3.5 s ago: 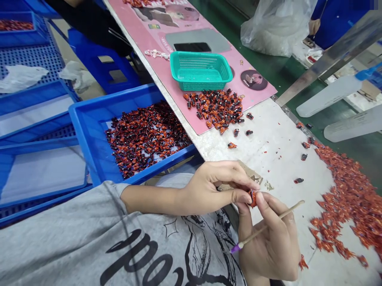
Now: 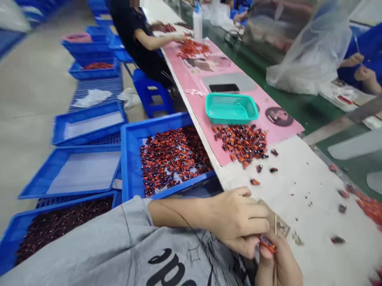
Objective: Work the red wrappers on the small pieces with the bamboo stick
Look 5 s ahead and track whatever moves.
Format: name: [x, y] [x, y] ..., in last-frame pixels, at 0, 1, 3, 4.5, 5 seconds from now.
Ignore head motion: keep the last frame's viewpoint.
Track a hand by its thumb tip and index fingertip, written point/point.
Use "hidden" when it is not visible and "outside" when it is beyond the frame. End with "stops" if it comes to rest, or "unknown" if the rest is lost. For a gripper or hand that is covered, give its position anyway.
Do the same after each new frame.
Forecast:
bamboo stick with purple grip: hidden [265, 279] hidden [306, 266] [332, 285]
small dark plastic piece: [264, 241] [251, 262] hidden hidden hidden
small red wrapper: [270, 247] [256, 267] hidden hidden hidden
small dark plastic piece: [337, 239] [337, 239] hidden hidden [268, 233]
left hand: [263, 249]/[258, 231] [239, 263]/[233, 253] [340, 249]/[333, 252] [259, 218]/[266, 218] [276, 245]/[273, 230]

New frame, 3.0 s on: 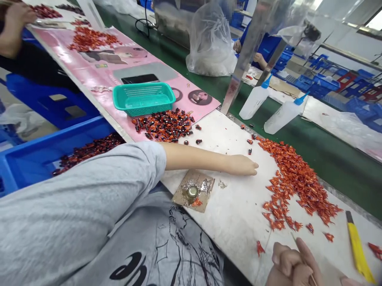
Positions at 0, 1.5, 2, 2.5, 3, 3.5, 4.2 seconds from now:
bamboo stick with purple grip: hidden [211, 188] [213, 187] [206, 209] [209, 197] [202, 199] [202, 201]
small dark plastic piece: hidden hidden [175, 179] [170, 181] [169, 177] [168, 182] [168, 187]
left hand: [247, 171]/[245, 175] [180, 175]/[185, 171] [180, 183]/[186, 176] [175, 186]/[183, 180] [176, 182]/[180, 176] [175, 186]/[180, 181] [173, 191]/[182, 185]
right hand: [306, 263]/[301, 243] [196, 181]/[201, 186] [195, 180]/[199, 183] [190, 196]/[180, 194] [193, 189]/[187, 187] [186, 192]/[178, 188] [187, 193]/[178, 187]

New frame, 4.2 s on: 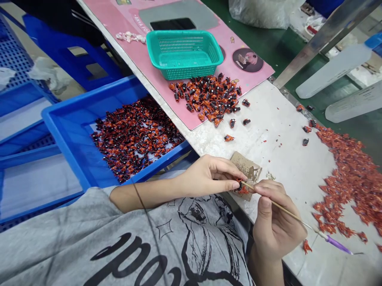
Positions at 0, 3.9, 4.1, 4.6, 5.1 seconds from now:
bamboo stick with purple grip: [298, 218] [295, 245] [287, 245] [284, 235] [280, 236]
small dark plastic piece: [239, 185] [271, 203] [265, 201] [261, 204] [261, 207]
small red wrapper: hidden [274, 209] [267, 207] [266, 209] [264, 210]
left hand: [241, 189]/[248, 183] [275, 211]/[283, 199] [270, 208]/[273, 203] [266, 206]/[267, 205] [260, 200]/[261, 210]
right hand: [257, 194]/[255, 190] [262, 209]/[274, 202] [258, 208]/[262, 206] [248, 205]/[271, 196] [257, 201]/[260, 202]

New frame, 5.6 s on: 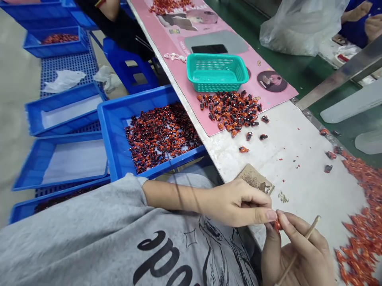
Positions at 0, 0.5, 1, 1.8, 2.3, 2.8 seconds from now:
bamboo stick with purple grip: [296, 256] [281, 258] [272, 246] [278, 262] [293, 256] [300, 228]
small dark plastic piece: [274, 222] [268, 225] [262, 222] [262, 217] [275, 215] [295, 214]
small red wrapper: [278, 225] [275, 230] [268, 226] [266, 222] [279, 218] [300, 217]
left hand: [283, 232]/[258, 224] [261, 237]/[253, 229] [249, 232]/[246, 231] [258, 233]/[252, 218] [280, 221]/[285, 220] [300, 216]/[304, 217]
right hand: [264, 218]/[278, 210] [265, 227]/[253, 217] [259, 226]/[246, 216] [269, 231]/[246, 222] [295, 225]/[252, 216] [295, 219]/[272, 210]

